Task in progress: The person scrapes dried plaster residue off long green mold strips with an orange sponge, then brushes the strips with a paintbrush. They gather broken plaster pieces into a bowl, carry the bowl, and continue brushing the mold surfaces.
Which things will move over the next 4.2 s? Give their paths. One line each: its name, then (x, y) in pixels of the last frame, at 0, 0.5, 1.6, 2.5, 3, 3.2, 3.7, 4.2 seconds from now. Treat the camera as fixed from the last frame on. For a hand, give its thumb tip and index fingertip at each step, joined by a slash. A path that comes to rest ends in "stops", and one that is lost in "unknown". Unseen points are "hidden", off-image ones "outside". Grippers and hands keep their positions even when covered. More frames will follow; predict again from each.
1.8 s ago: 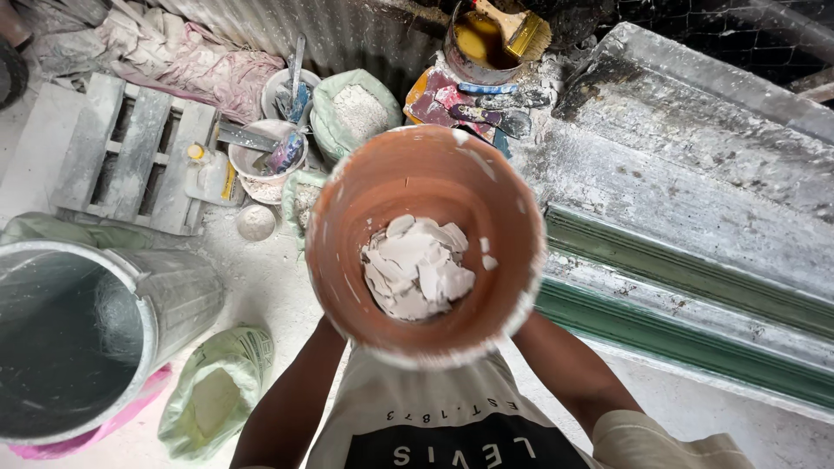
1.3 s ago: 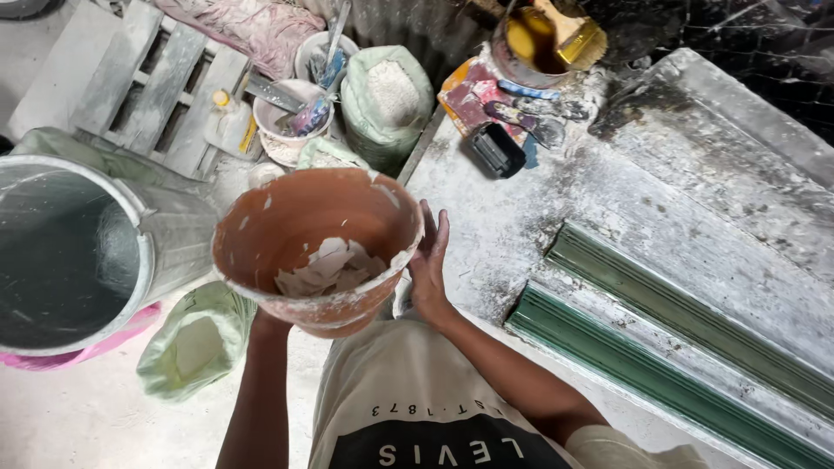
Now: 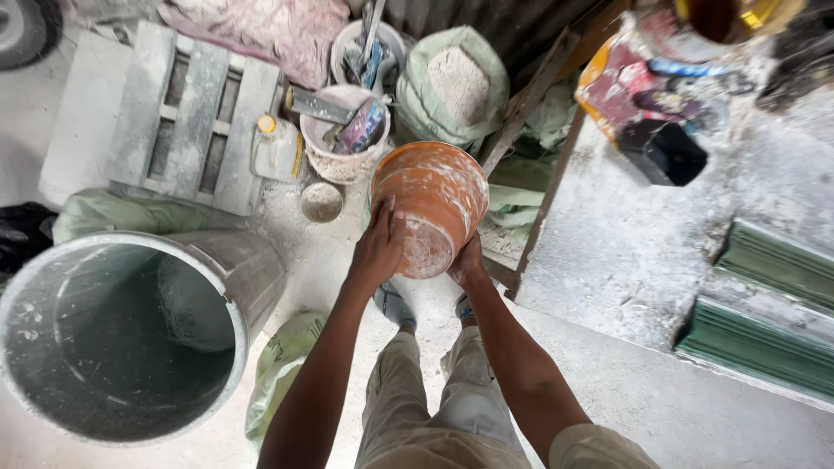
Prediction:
terracotta-colored plastic bowl: (429, 206) (472, 165) (495, 213) (476, 215) (481, 207) (497, 172) (593, 153) (682, 214)
left hand: (404, 204)/(393, 183) (496, 257)/(473, 169) (376, 174)/(411, 160) (556, 262)/(555, 229) (539, 294)/(534, 284) (526, 311)/(529, 292) (452, 194)/(441, 175) (427, 261)/(424, 257)
right hand: (466, 204)/(437, 197) (526, 177)/(502, 152) (649, 210)/(624, 185) (577, 269)/(585, 234) (578, 270)/(576, 234) (589, 250)/(596, 216) (660, 247)/(680, 228) (711, 299)/(697, 277)

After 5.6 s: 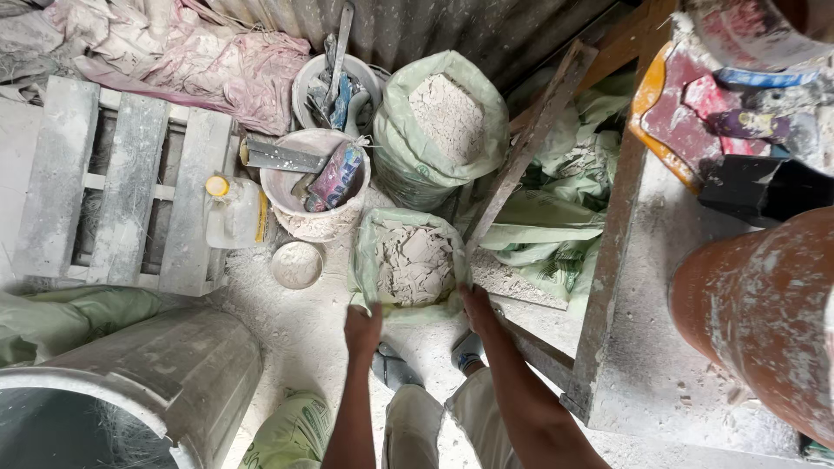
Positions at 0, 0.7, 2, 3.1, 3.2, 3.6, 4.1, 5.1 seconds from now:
terracotta-colored plastic bowl: (762, 319) (762, 319) (762, 319) (694, 290) (694, 294) (694, 309) (708, 311) (663, 278)
green sack of plaster scraps: (410, 264) (408, 264) (436, 267) stops
wide wooden-handled paintbrush: outside outside outside outside outside outside outside (830, 35)
left hand: (379, 286)/(366, 297) (358, 257)/(338, 257) (460, 286)/(456, 282) outside outside outside outside outside/(784, 1)
right hand: (458, 270)/(457, 273) (414, 220)/(431, 223) (492, 393)/(482, 353) (738, 273)/(719, 241) (731, 272)/(709, 241) (736, 283)/(716, 249) (754, 280)/(728, 247) (727, 304)/(709, 312)

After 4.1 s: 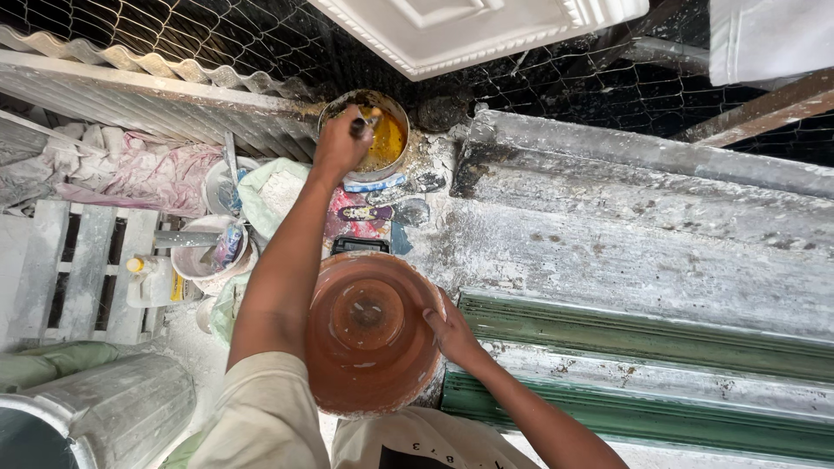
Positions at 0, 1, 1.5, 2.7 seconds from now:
terracotta-colored plastic bowl: (373, 332) (366, 312) (345, 318) (349, 303)
wide wooden-handled paintbrush: (364, 122) (262, 207) (351, 307) (381, 318)
left hand: (371, 133)/(366, 126) (241, 214)/(250, 192) (360, 312)/(360, 290) (395, 327)/(392, 320)
right hand: (426, 308)/(434, 285) (433, 325)/(433, 332) (402, 365)/(418, 316) (397, 336)/(421, 301)

